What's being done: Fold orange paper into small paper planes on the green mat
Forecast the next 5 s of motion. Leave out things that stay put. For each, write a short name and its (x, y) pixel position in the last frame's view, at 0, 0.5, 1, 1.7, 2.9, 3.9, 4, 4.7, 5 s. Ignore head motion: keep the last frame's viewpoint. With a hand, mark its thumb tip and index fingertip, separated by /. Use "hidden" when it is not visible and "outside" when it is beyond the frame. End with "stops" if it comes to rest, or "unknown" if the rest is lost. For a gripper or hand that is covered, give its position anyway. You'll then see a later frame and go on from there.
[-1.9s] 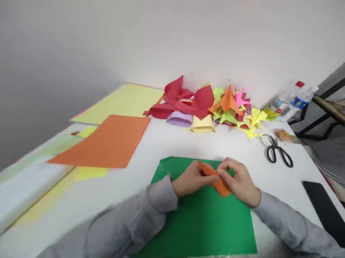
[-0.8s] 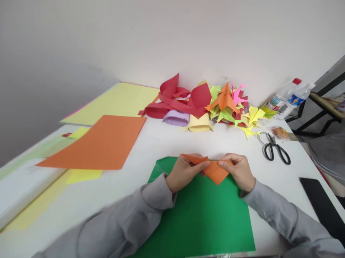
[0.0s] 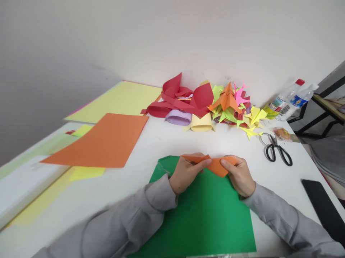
left hand: (213, 160)/(204, 172) (213, 160)/(204, 174) (213, 161)/(207, 173) (212, 157)/(207, 165) (215, 160)/(213, 161) (207, 167)/(211, 172) (208, 168)/(209, 174) (208, 169)/(207, 176) (206, 166)/(209, 171)
right hand: (220, 162)/(218, 162) (221, 161)/(219, 163) (211, 170)/(212, 169) (212, 169)/(216, 169) (220, 173)/(212, 170) (218, 171)/(214, 169) (218, 172)/(213, 172) (216, 170)/(214, 173) (217, 168)/(216, 171)

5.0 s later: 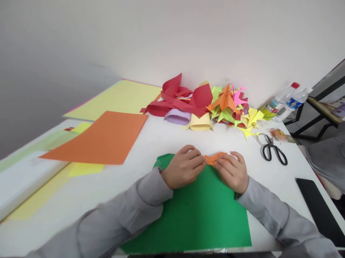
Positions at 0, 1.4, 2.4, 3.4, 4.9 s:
small folded orange paper: (211, 159) (214, 153) (216, 161) (215, 164) (218, 158)
left hand: (204, 163)/(207, 169) (201, 160)/(206, 162) (207, 160)/(207, 163) (211, 164)/(210, 166) (210, 166)/(208, 160)
right hand: (215, 166)/(213, 168) (225, 157)/(229, 139) (224, 154)/(223, 157) (215, 167)/(218, 156) (217, 161)/(223, 148)

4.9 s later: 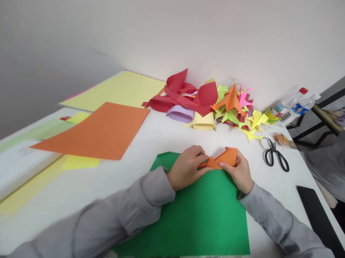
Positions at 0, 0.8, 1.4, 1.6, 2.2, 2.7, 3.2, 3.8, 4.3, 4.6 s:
small folded orange paper: (220, 160) (219, 158) (214, 167) (214, 166) (211, 167) (213, 165) stops
left hand: (212, 168)/(210, 162) (207, 163)/(210, 168) (210, 163)/(212, 167) (209, 163)/(211, 166) (208, 164)/(208, 168) (208, 169)/(201, 174) (205, 171)/(199, 176) (200, 170)/(193, 176) stops
right hand: (219, 163)/(226, 150) (220, 163)/(230, 144) (218, 165)/(217, 164) (218, 166)/(214, 156) (215, 166)/(217, 168) (214, 171)/(215, 175) (214, 176)/(208, 172) stops

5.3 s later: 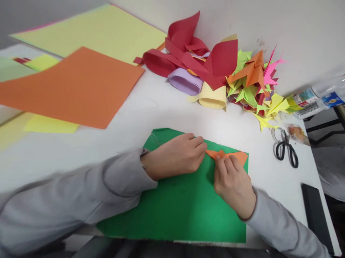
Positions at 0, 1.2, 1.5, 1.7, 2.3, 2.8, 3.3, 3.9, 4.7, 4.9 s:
left hand: (202, 152)/(194, 156) (195, 149)/(187, 152) (206, 162)/(210, 156) (214, 188)/(214, 165) (212, 188)/(210, 164) (213, 188)/(211, 164) (213, 188)/(214, 164) (213, 186)/(214, 164) (213, 183)/(217, 160) (213, 184)/(217, 162)
right hand: (220, 168)/(216, 163) (221, 169)/(218, 167) (220, 169)/(216, 165) (219, 170)/(214, 162) (221, 169)/(216, 165) (221, 169)/(216, 164) (221, 169)/(215, 163) (221, 169)/(216, 165) (223, 170)/(217, 159) (227, 171)/(220, 158)

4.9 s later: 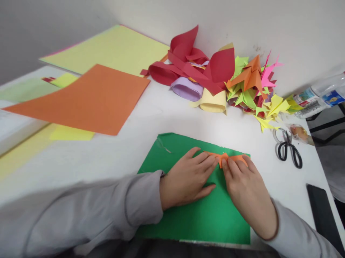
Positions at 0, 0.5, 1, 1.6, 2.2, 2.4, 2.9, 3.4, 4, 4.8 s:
small folded orange paper: (223, 158) (224, 158) (226, 159) (226, 158) (227, 155) (228, 155) (228, 155) (228, 155) (230, 157) (229, 154)
left hand: (215, 185)/(219, 163) (217, 189)/(219, 163) (216, 189)/(218, 164) (217, 193)/(224, 164) (217, 185)/(220, 160) (218, 183)/(221, 163) (223, 185)/(224, 162) stops
right hand: (229, 171)/(221, 159) (228, 170)/(223, 159) (232, 174)/(227, 162) (230, 173)/(226, 165) (237, 171)/(228, 159) (238, 171)/(230, 158) (233, 172)/(229, 158) (226, 173)/(228, 156) (233, 179)/(238, 160) (222, 179)/(227, 159)

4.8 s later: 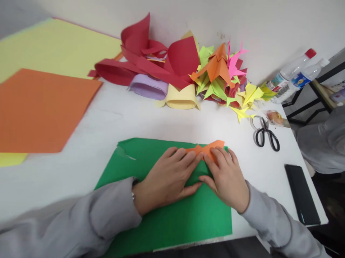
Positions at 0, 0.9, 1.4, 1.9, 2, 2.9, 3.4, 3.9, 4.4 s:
left hand: (200, 180)/(202, 158) (200, 181)/(202, 158) (209, 174)/(200, 160) (202, 182)/(199, 158) (202, 184)/(198, 160) (195, 175)/(189, 158) (192, 173)/(188, 157) (190, 169)/(189, 158) (193, 173)/(185, 158)
right hand: (199, 177)/(204, 156) (215, 162)/(215, 156) (214, 162)/(215, 157) (220, 159)/(216, 162) (218, 160)/(215, 159) (199, 172)/(198, 157) stops

